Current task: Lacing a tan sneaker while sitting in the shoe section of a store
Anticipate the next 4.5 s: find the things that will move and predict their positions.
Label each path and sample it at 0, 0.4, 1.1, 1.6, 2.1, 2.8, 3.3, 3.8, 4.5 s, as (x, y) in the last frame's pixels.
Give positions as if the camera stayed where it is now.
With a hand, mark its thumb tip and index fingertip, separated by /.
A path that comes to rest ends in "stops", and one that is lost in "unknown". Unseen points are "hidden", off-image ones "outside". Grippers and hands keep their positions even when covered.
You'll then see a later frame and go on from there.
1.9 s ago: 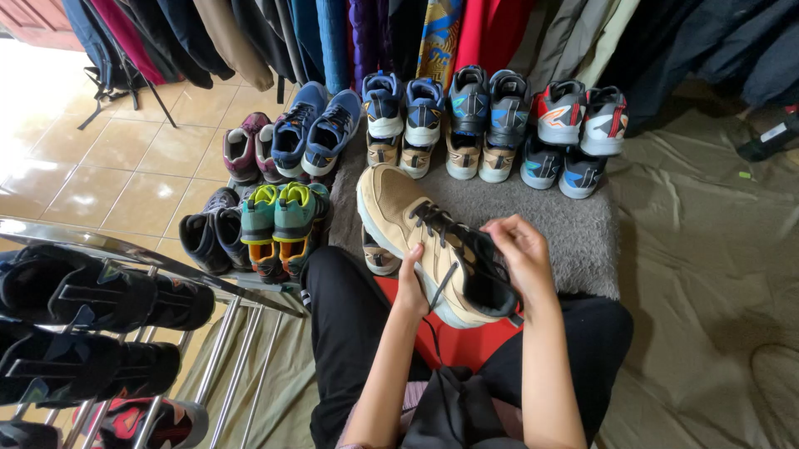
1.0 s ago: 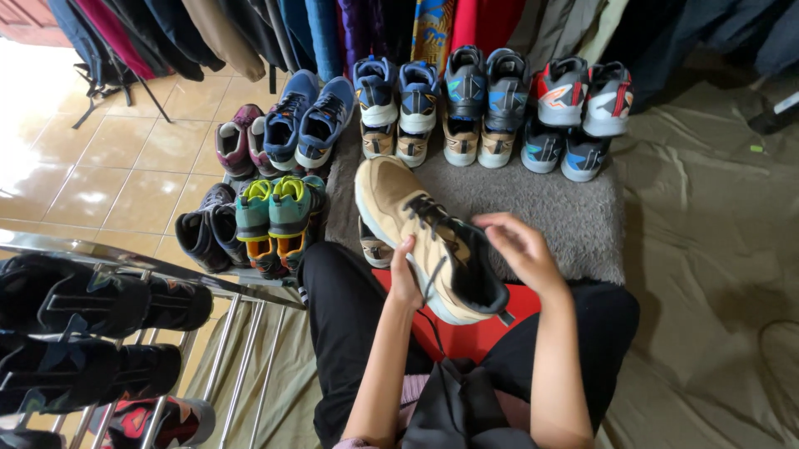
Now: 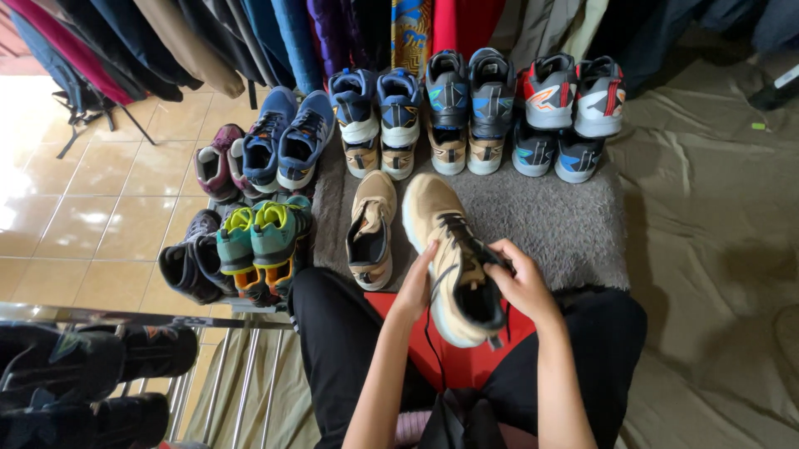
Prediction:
left hand: (440, 231)/(445, 239) (460, 267)/(453, 242) (462, 253)/(452, 251) (455, 256)/(433, 253) (369, 211)/(376, 217) (448, 264)/(442, 254) (459, 276)/(452, 259) (462, 261)/(451, 255) (461, 259)/(451, 252)
right hand: (483, 265)/(481, 254) (483, 263)/(480, 257) (475, 260)/(475, 252) (499, 280)/(499, 287) (587, 228)/(589, 250) (537, 241)/(546, 238) (540, 236)/(534, 231) (496, 248)/(486, 240) (472, 257)/(466, 253)

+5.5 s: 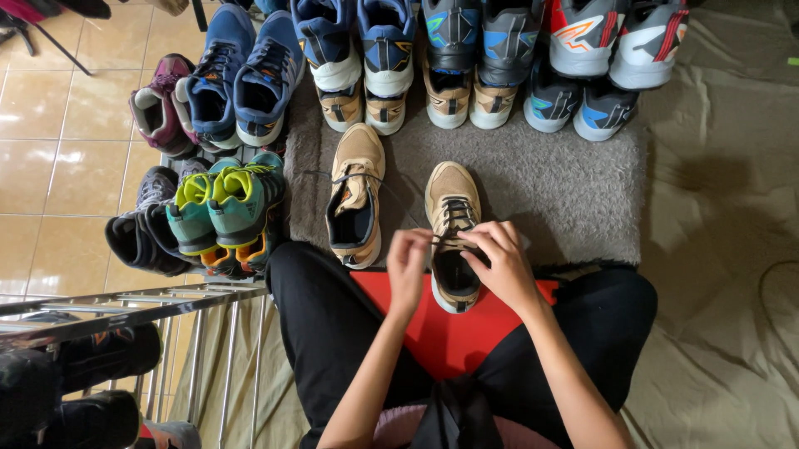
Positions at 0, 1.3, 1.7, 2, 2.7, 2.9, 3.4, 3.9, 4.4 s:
left hand: (421, 238)/(427, 243) (438, 243)/(437, 246) (423, 240)/(431, 248) (414, 219)/(427, 224) (183, 149)/(196, 148) (195, 145)/(215, 142) (460, 249)/(458, 243) stops
right hand: (463, 252)/(459, 236) (471, 254)/(486, 241) (473, 252)/(484, 240) (473, 251)/(486, 239) (474, 253)/(486, 242) (474, 253)/(486, 242) (474, 253)/(487, 241) (473, 255)/(488, 244) (475, 255)/(476, 242)

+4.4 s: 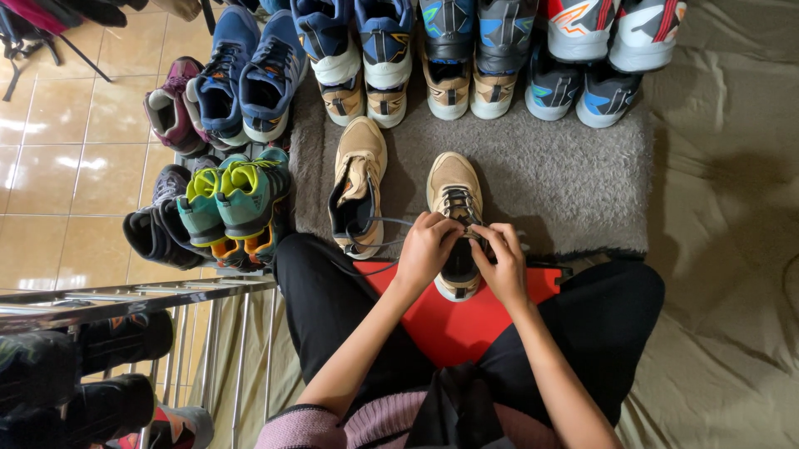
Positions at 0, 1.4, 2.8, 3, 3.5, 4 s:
left hand: (462, 234)/(458, 231) (474, 237)/(473, 231) (445, 256)/(431, 227) (441, 252)/(432, 231) (431, 242)/(432, 236) (438, 247)/(432, 235)
right hand: (473, 240)/(474, 227) (474, 239)/(486, 228) (533, 260)/(527, 258) (512, 238)/(512, 230) (488, 241)/(489, 236) (484, 247)/(487, 237)

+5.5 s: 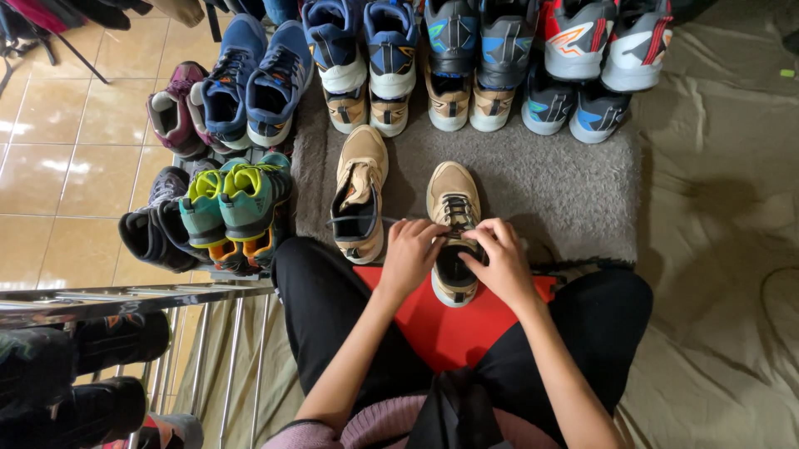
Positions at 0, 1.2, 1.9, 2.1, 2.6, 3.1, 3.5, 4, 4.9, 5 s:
left hand: (445, 241)/(448, 231) (438, 247)/(432, 247) (464, 237)/(452, 239) (464, 240)/(453, 243) (458, 243)/(450, 249) (453, 242)/(443, 248) (453, 235)/(441, 240) (422, 277)/(419, 261) (445, 252)/(424, 241) (448, 253)/(425, 238)
right hand: (463, 255)/(466, 236) (469, 234)/(469, 230) (483, 246)/(479, 237) (478, 248)/(476, 237) (478, 249)/(471, 240) (474, 243)/(489, 236) (457, 257)/(484, 210) (491, 281)/(485, 268) (467, 267)/(467, 259) (464, 264)/(463, 251)

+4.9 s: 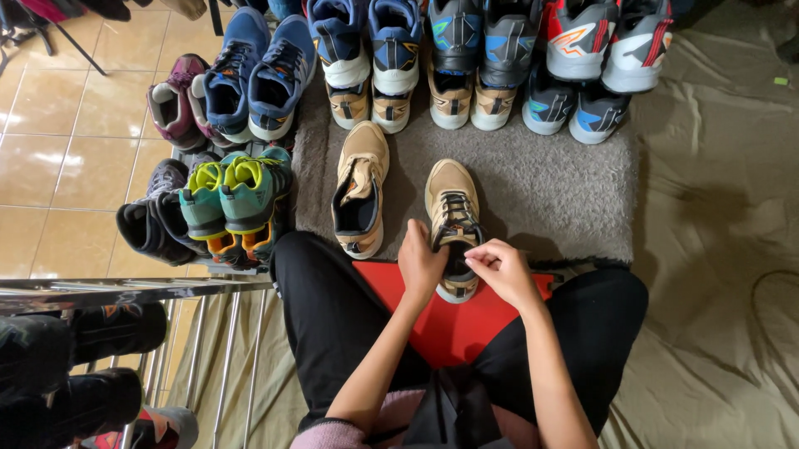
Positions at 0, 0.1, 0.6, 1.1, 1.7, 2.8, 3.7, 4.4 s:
left hand: (446, 248)/(425, 236) (449, 248)/(426, 233) (407, 272)/(414, 252) (426, 276)/(424, 268) (455, 259)/(453, 255) (429, 280)/(432, 272) (459, 259)/(449, 246) (452, 267)/(451, 259)
right hand: (468, 263)/(467, 255) (464, 259)/(463, 247) (500, 273)/(493, 250) (477, 259)/(470, 255) (462, 252)/(466, 249) (472, 255)/(471, 250) (469, 257)/(474, 258) (465, 265)/(469, 262)

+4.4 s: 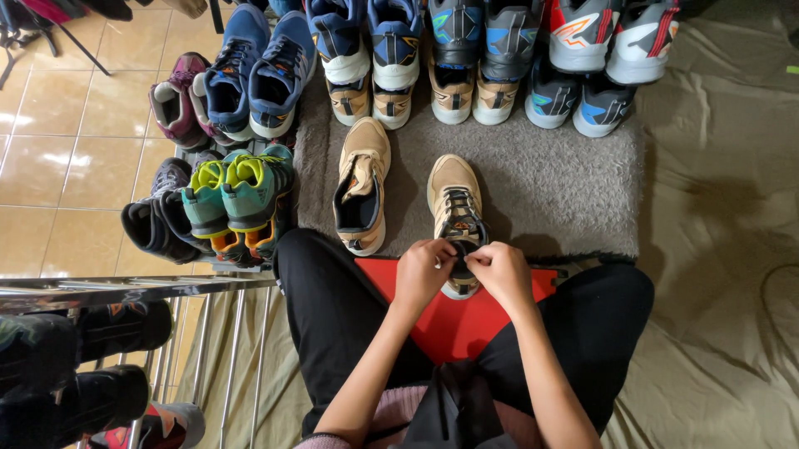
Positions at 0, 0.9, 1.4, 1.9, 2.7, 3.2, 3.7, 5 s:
tan sneaker: (457, 224) (458, 225) (458, 226) (540, 194) stops
tan sneaker: (362, 187) (362, 187) (359, 182) (360, 187) (428, 220) stops
black shoelace: (459, 212) (459, 207) (460, 205) (545, 174) stops
left hand: (454, 263)/(452, 255) (456, 234)/(446, 233) (371, 233)/(358, 212) (373, 240)/(340, 217) (439, 293)/(404, 254) (440, 291)/(407, 252) (439, 290)/(411, 256) (438, 224)/(439, 226)
right hand: (467, 261)/(471, 258) (475, 240)/(491, 221) (457, 291)/(473, 270) (528, 252)/(549, 231) (448, 252)/(434, 246) (436, 231)/(432, 227) (439, 226)/(434, 225) (460, 235)/(466, 220)

